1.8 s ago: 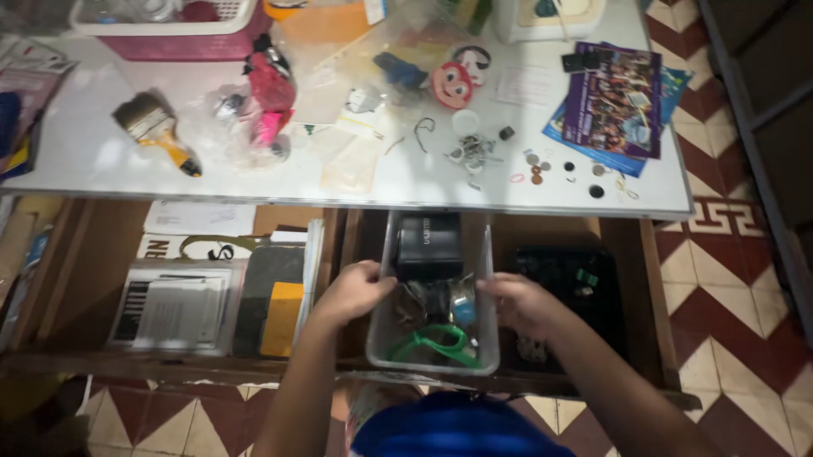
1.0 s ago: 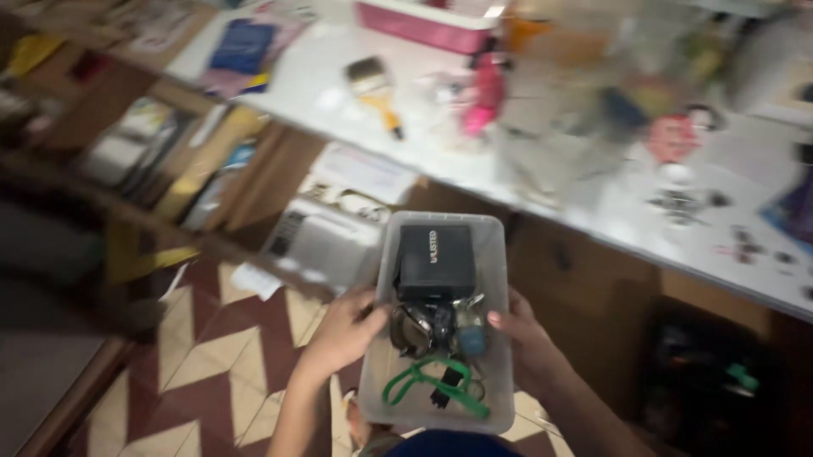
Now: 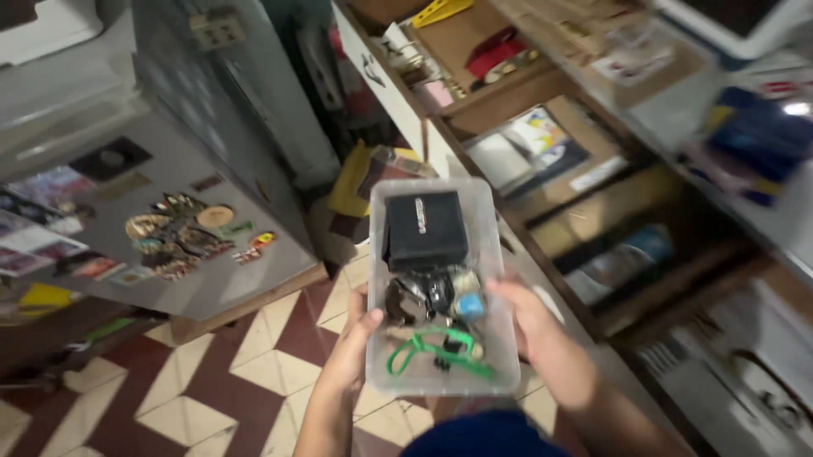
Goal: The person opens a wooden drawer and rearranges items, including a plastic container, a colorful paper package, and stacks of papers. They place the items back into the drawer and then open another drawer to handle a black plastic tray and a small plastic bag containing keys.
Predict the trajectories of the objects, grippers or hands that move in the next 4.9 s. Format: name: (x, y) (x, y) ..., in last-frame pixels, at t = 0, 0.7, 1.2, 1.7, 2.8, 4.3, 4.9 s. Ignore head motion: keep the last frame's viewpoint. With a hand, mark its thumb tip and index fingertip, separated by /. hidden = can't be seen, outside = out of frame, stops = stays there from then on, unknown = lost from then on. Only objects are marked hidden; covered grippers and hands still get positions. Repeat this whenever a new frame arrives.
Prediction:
clear plastic container with black box and watches: (440, 287) (461, 167) (484, 143) (479, 158) (472, 142) (498, 168) (460, 130)
white paper gift bag with gold ribbon: (406, 57) (406, 57) (406, 57) (406, 57) (406, 57) (406, 57) (361, 77)
left hand: (378, 314)/(383, 285) (409, 145)/(417, 145) (418, 132)/(434, 136) (415, 132)/(437, 142) (440, 94)/(458, 111) (410, 102)/(418, 105) (363, 101)/(389, 96)
right hand: (494, 288)/(483, 277) (506, 188)/(505, 186) (491, 158)/(510, 148) (492, 168)/(512, 170) (486, 155)/(508, 151) (518, 169)/(541, 177) (466, 118)/(498, 109)

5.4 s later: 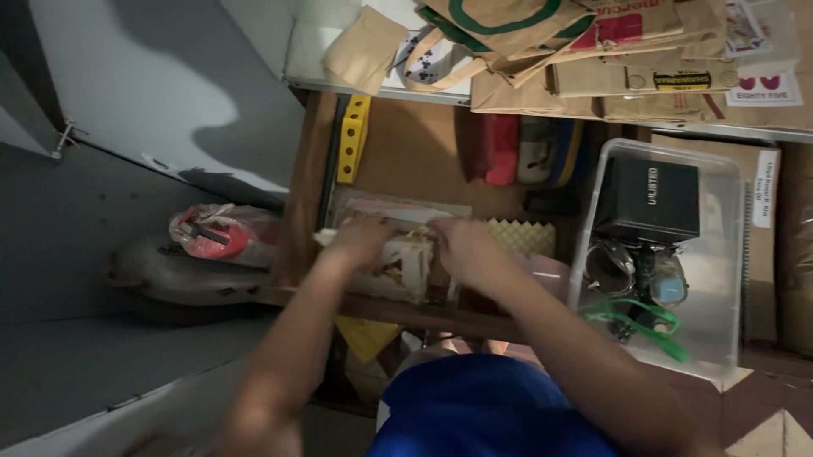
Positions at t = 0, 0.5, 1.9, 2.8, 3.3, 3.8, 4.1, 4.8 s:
plastic package with colorful vase drawing: (406, 218) (413, 228) (396, 261) (399, 249) (402, 243) (454, 200) (489, 176) (601, 183)
white paper gift bag with gold ribbon: (387, 267) (393, 270) (391, 299) (395, 291) (399, 292) (406, 285) (418, 284) (446, 281)
left hand: (375, 266)/(393, 232) (384, 276)/(403, 233) (372, 300)/(399, 288) (386, 291)/(412, 272) (383, 292)/(398, 280) (404, 276)/(420, 253) (434, 295)/(441, 239) (621, 382)/(656, 246)
right hand: (444, 241)/(434, 229) (459, 232)/(463, 230) (415, 242)/(421, 208) (413, 248)/(423, 235) (414, 247)/(426, 228) (492, 206)/(518, 184) (570, 189)/(561, 134) (731, 236)/(702, 191)

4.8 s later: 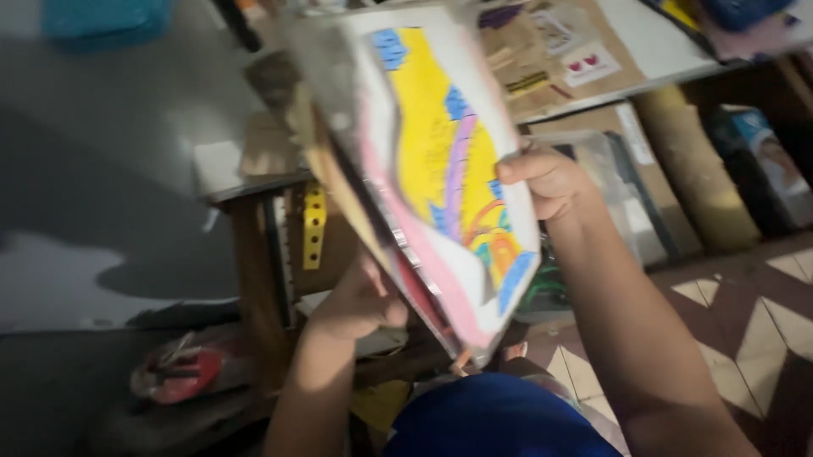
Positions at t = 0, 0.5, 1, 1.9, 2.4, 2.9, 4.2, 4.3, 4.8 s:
plastic package with colorful vase drawing: (426, 178) (708, 157) outside outside outside (795, 173) outside outside outside
left hand: (419, 327)/(420, 214) (737, 259)/(723, 191) outside outside outside (793, 212)/(722, 209) outside/(802, 127) outside/(788, 135) outside
right hand: (503, 180)/(476, 156) (756, 200)/(745, 161) outside outside outside outside/(803, 169) outside outside outside

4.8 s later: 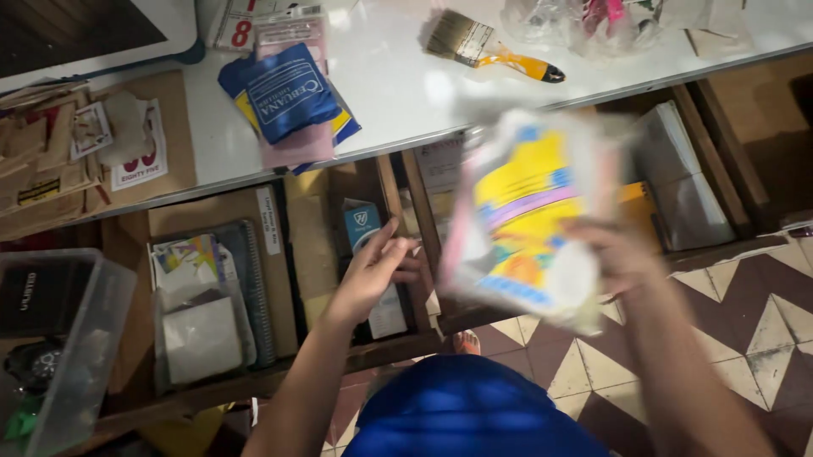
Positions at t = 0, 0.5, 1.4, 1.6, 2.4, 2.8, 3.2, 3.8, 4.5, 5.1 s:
plastic package with colorful vase drawing: (531, 216) (673, 160) (559, 144) (551, 169) (513, 143) (529, 160) (516, 199) (507, 196) (510, 200) (507, 191)
stack of printed papers in plastic sleeve: (517, 236) (517, 236) (551, 236) (551, 235) (511, 239) (537, 238) (554, 236) (521, 251) (513, 251) (510, 246)
left hand: (401, 240)/(394, 222) (472, 227)/(467, 210) (517, 234)/(518, 216) (528, 250)/(536, 234) (489, 248)/(485, 202) (517, 237)/(518, 239) (541, 233)/(541, 232) (505, 262)/(502, 236) (497, 252)/(487, 211) (498, 241)/(484, 200)
right hand: (570, 234)/(569, 231) (697, 189)/(703, 171) (622, 150)/(603, 127) (568, 155)/(554, 145) (547, 142)/(532, 127) (541, 148)/(534, 144) (520, 194)/(510, 186) (506, 217)/(484, 197) (509, 199)/(498, 187) (515, 216)/(502, 190)

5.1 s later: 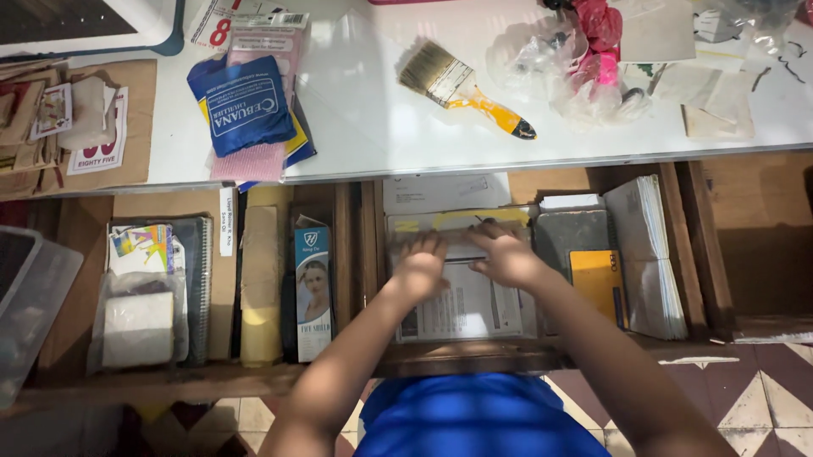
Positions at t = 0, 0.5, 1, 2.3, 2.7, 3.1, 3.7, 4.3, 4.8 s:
white envelope with red and blue lettering: (446, 192) (446, 192) (455, 195) (520, 252) (616, 279) (616, 276) (609, 265) (609, 269) (580, 259)
left hand: (446, 286)/(443, 241) (428, 271)/(424, 255) (426, 237)/(420, 218) (504, 232)/(489, 234) (604, 294)/(574, 251) (597, 281)/(576, 248) (586, 291)/(582, 267) (582, 292)/(581, 268) (565, 289)/(556, 268)
right hand: (469, 265)/(463, 234) (462, 273)/(462, 258) (503, 184)/(508, 187) (579, 278)/(619, 278) (652, 320)/(700, 311) (624, 317)/(646, 297) (584, 319)/(598, 297) (605, 315)/(613, 295) (606, 306)/(619, 286)

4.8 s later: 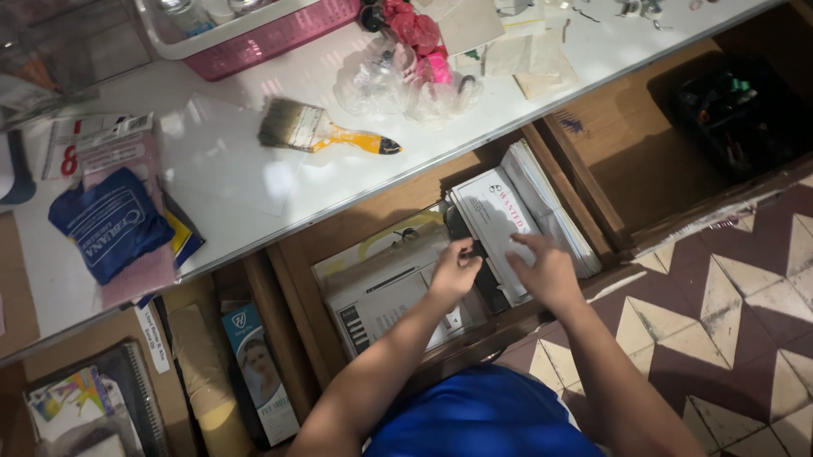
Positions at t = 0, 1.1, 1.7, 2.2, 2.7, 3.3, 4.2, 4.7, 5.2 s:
stack of printed papers in plastic sleeve: (396, 302) (396, 302) (396, 302) (396, 302) (396, 302) (393, 303) (392, 281) (393, 289) (393, 291)
left hand: (479, 258)/(468, 243) (288, 285)/(278, 274) (290, 273)/(292, 270) (294, 273)/(294, 273) (276, 278)/(286, 279) (279, 276)/(293, 275) (317, 287)/(299, 286) (347, 319)/(297, 288) (409, 344)/(387, 358)
right hand: (510, 260)/(514, 238) (362, 295)/(361, 231) (369, 311)/(368, 264) (381, 321)/(369, 290) (359, 263)/(370, 236) (350, 261)/(360, 235) (368, 239)/(361, 216) (362, 225)/(357, 193) (350, 215)/(349, 191)

